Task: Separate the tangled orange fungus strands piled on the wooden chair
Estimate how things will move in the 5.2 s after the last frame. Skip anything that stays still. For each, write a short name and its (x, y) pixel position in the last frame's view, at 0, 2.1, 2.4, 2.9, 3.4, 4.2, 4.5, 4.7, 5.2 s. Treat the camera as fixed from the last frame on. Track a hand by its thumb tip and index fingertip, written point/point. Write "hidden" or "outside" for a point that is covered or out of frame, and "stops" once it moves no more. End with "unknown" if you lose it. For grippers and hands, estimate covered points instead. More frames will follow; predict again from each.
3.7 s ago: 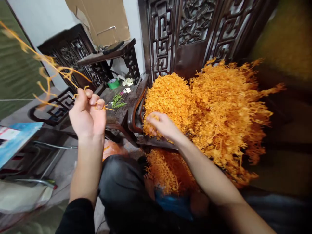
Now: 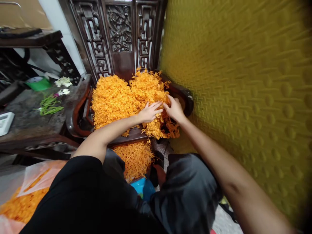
tangled bunch of orange strands: (164, 104) (76, 67) (88, 106) (84, 113) (99, 144) (106, 150) (113, 150) (108, 150) (111, 138)
left hand: (157, 114)/(163, 109) (84, 86)/(94, 90) (70, 112)/(73, 112) (75, 107)/(64, 120) (101, 123)/(93, 131) (105, 129)/(99, 142) (112, 133)/(103, 147) (107, 126)/(103, 138) (104, 121)/(93, 135)
right hand: (164, 103)/(167, 95) (89, 85)/(97, 91) (88, 109)/(92, 109) (111, 103)/(114, 108) (114, 107)/(110, 94) (126, 101)/(120, 98) (120, 102)/(116, 108) (127, 97)/(120, 103) (109, 121)/(112, 124)

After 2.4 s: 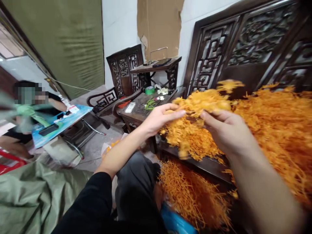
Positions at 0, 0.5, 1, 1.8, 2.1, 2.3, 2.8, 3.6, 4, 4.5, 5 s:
tangled bunch of orange strands: (197, 112) (183, 115) (181, 147) (188, 156) (194, 161) (190, 157) (198, 149) (184, 148) (187, 146) (184, 143) (180, 140)
left hand: (188, 112)/(182, 112) (182, 109)/(168, 115) (191, 130)/(181, 133) (197, 137)/(183, 145) (202, 146)/(184, 152) (201, 136)/(187, 143) (201, 130)/(182, 136) (192, 121)/(179, 131) (189, 119)/(178, 128) unknown
right hand: (195, 114)/(196, 115) (217, 117)/(213, 122) (222, 122)/(222, 107) (242, 120)/(231, 115) (232, 119)/(219, 123) (252, 118)/(230, 120) (206, 133)/(203, 137) (243, 116)/(227, 127) (213, 120)/(211, 115) unknown

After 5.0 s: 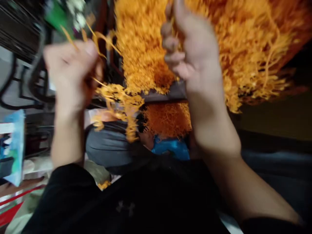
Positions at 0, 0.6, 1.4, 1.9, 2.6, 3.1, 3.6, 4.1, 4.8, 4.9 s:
tangled bunch of orange strands: (116, 98) (120, 101) (118, 77) (121, 79) (127, 86) (121, 84) (126, 85) (106, 71) (116, 72) (116, 71)
left hand: (88, 41)/(91, 70) (90, 42)/(99, 73) (104, 49)/(111, 74) (102, 61)/(104, 77) (112, 65)/(112, 84) (115, 68)/(111, 83) (128, 74)/(118, 86) (95, 53)/(91, 68) (101, 52)/(101, 72) (108, 57)/(106, 75)
right hand: (173, 1)/(154, 14) (98, 82)/(103, 82) outside/(163, 25) (152, 6)/(155, 11) outside/(141, 35) (155, 16)/(156, 51) (146, 20)/(150, 52) (143, 18)/(154, 46) (166, 18)/(159, 15) outside

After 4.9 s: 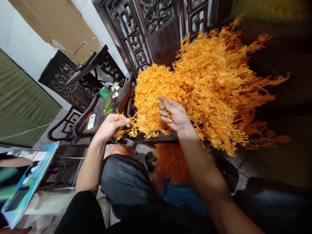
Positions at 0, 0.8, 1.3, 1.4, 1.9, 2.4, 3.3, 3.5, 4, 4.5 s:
tangled bunch of orange strands: (134, 125) (132, 124) (119, 104) (113, 104) (131, 124) (129, 115) (134, 120) (134, 120) (131, 119) (127, 111)
left hand: (131, 120)/(128, 127) (128, 119)/(127, 125) (111, 105)/(112, 111) (107, 104)/(110, 111) (125, 114)/(128, 120) (125, 112)/(127, 114) (133, 114)/(128, 109) (134, 116)/(128, 109) (129, 112)/(123, 106) (121, 115)/(118, 109)
right hand: (162, 102)/(158, 99) (153, 106)/(149, 106) (126, 156)/(132, 162) (126, 157)/(128, 161) (146, 114)/(148, 105) (131, 132)/(128, 129) (139, 123)/(138, 124) (136, 124)/(135, 114) (140, 127)/(140, 130) (151, 120)/(144, 114)

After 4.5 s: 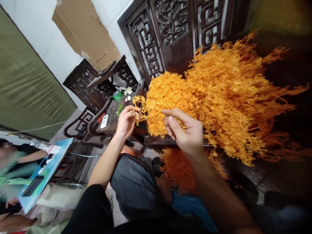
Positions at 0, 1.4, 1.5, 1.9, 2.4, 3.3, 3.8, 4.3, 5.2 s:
tangled bunch of orange strands: (142, 110) (150, 132) (150, 130) (151, 132) (151, 135) (153, 153) (147, 137) (156, 141) (158, 142)
left hand: (137, 114)/(134, 109) (152, 123)/(151, 126) (151, 123)/(150, 125) (150, 122)/(150, 124) (150, 126)/(151, 129) (160, 138)/(154, 143) (155, 130)/(149, 132) (165, 127)/(161, 130) (169, 131)/(161, 135)
right hand: (168, 118)/(161, 112) (156, 120)/(157, 116) (154, 121)/(155, 118) (151, 132)/(150, 119) (153, 134)/(149, 126) (193, 99)/(194, 108) (171, 111)/(170, 114) (159, 115)/(161, 118) (170, 112)/(171, 115)

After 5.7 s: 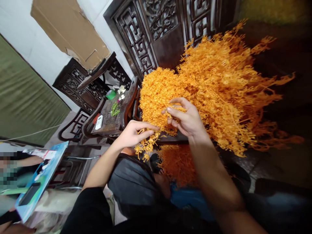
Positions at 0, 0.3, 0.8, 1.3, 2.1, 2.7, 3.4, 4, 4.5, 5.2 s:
tangled bunch of orange strands: (148, 142) (146, 139) (142, 141) (144, 139) (131, 144) (131, 148) (128, 143) (130, 142) (133, 140) (135, 138)
left hand: (154, 133)/(158, 131) (148, 125)/(138, 123) (143, 122)/(132, 121) (138, 128)/(129, 127) (136, 122)/(134, 128) (137, 124)/(133, 134) (128, 112)/(128, 124) (132, 109)/(132, 122) (135, 116)/(132, 123) (133, 122)/(119, 123)
right hand: (166, 108)/(169, 102) (156, 116)/(152, 114) (167, 105)/(168, 110) (151, 116)/(152, 120) (181, 101)/(175, 105) (141, 126)/(142, 124) (147, 126)/(142, 122) (141, 131)/(142, 129) (149, 127)/(152, 126) (177, 105)/(177, 104)

